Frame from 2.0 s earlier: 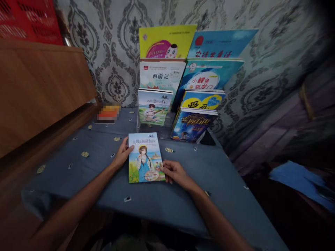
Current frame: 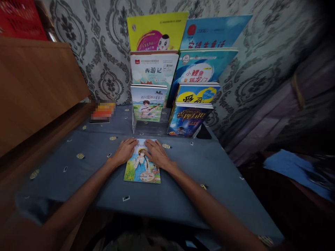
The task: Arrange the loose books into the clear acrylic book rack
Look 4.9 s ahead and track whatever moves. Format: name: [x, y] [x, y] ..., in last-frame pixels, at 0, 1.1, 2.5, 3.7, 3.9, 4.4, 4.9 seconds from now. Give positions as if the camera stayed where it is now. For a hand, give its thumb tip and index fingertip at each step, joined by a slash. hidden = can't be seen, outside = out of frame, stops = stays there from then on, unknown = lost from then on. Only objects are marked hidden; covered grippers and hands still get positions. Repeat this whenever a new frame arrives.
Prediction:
light blue book with a girl on the cover: [143, 160] [143, 160] [143, 159] [144, 150] stops
left hand: [133, 147]/[139, 142] [150, 145]/[159, 142] [157, 163]/[158, 152] [155, 161]/[158, 152] [156, 150]/[158, 143] [155, 149]/[158, 143] [154, 149]/[159, 147]
right hand: [144, 151]/[142, 144] [159, 140]/[156, 134] [160, 141]/[156, 138] [160, 138]/[155, 136] [156, 138]/[153, 135] [159, 138]/[153, 134] [158, 141]/[153, 135]

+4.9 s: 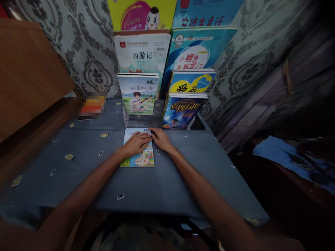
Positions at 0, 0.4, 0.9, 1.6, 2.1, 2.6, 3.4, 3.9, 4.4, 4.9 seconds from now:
left hand: [148, 144]/[153, 141] [147, 145]/[153, 144] [146, 151]/[153, 150] [145, 163]/[155, 166] [140, 149]/[146, 145] [127, 136]/[131, 131] [126, 142]/[134, 142] [121, 137]/[128, 133] stops
right hand: [152, 135]/[146, 129] [151, 135]/[146, 130] [150, 136]/[147, 129] [149, 136]/[146, 129] [149, 137]/[146, 131] [148, 138]/[145, 132] [140, 147]/[134, 142] [130, 149]/[126, 144] [127, 153]/[122, 149] [126, 163]/[118, 159]

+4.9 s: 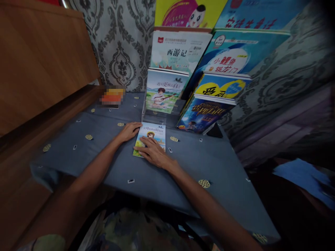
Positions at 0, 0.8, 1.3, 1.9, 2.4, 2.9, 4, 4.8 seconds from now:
light blue book with a girl on the cover: [151, 140] [151, 141] [151, 140] [152, 140] [153, 140] [152, 140] [134, 140] [135, 139]
left hand: [138, 129]/[143, 126] [137, 132]/[145, 130] [130, 149]/[140, 150] [133, 157]/[147, 159] [153, 163]/[168, 165] [151, 146]/[157, 143] [150, 144]/[149, 137] [151, 139]/[148, 140]
right hand: [140, 152]/[133, 148] [154, 142]/[149, 137] [153, 142]/[148, 137] [154, 141]/[149, 136] [157, 136]/[150, 134] [160, 137]/[155, 132] [162, 136]/[158, 132] [163, 134]/[160, 129]

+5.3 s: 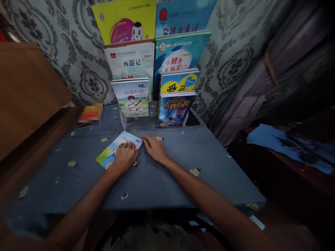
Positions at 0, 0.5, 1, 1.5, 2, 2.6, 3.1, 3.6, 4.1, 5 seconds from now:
left hand: [137, 149]/[134, 148] [123, 149]/[121, 143] [120, 150]/[116, 145] [126, 167]/[128, 160] [122, 165]/[127, 160] [122, 164]/[128, 158] [131, 147]/[132, 138] [131, 144]/[133, 135] [114, 139]/[114, 134] [110, 131]/[111, 132]
right hand: [145, 140]/[140, 135] [142, 144]/[138, 140] [135, 139]/[131, 134] [133, 143]/[128, 137] [133, 148]/[129, 146] [126, 170]/[124, 151] [126, 172]/[126, 143] [128, 172]/[127, 145] [127, 172]/[126, 151] [135, 153]/[130, 146]

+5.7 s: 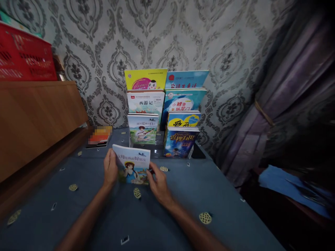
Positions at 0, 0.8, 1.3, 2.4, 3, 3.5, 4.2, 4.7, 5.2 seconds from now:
light blue book with a girl on the cover: [132, 166] [134, 164] [137, 161] [144, 132] [144, 132] [145, 133] [146, 129] [144, 127] [145, 130]
left hand: [114, 149]/[119, 153] [119, 154]/[123, 158] [129, 156]/[129, 151] unknown
right hand: [148, 170]/[144, 162] [150, 168]/[147, 159] [152, 164]/[150, 154] [159, 130]/[155, 126] [157, 131]/[154, 126] stops

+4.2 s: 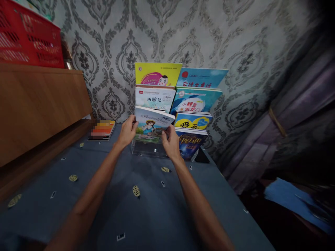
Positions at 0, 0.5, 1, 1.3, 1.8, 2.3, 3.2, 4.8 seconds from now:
left hand: [136, 122]/[138, 122] [136, 122]/[137, 122] [137, 124]/[137, 122] [135, 126]/[136, 121] [135, 127]/[136, 127] [134, 128]/[137, 125] [131, 132]/[133, 124] unknown

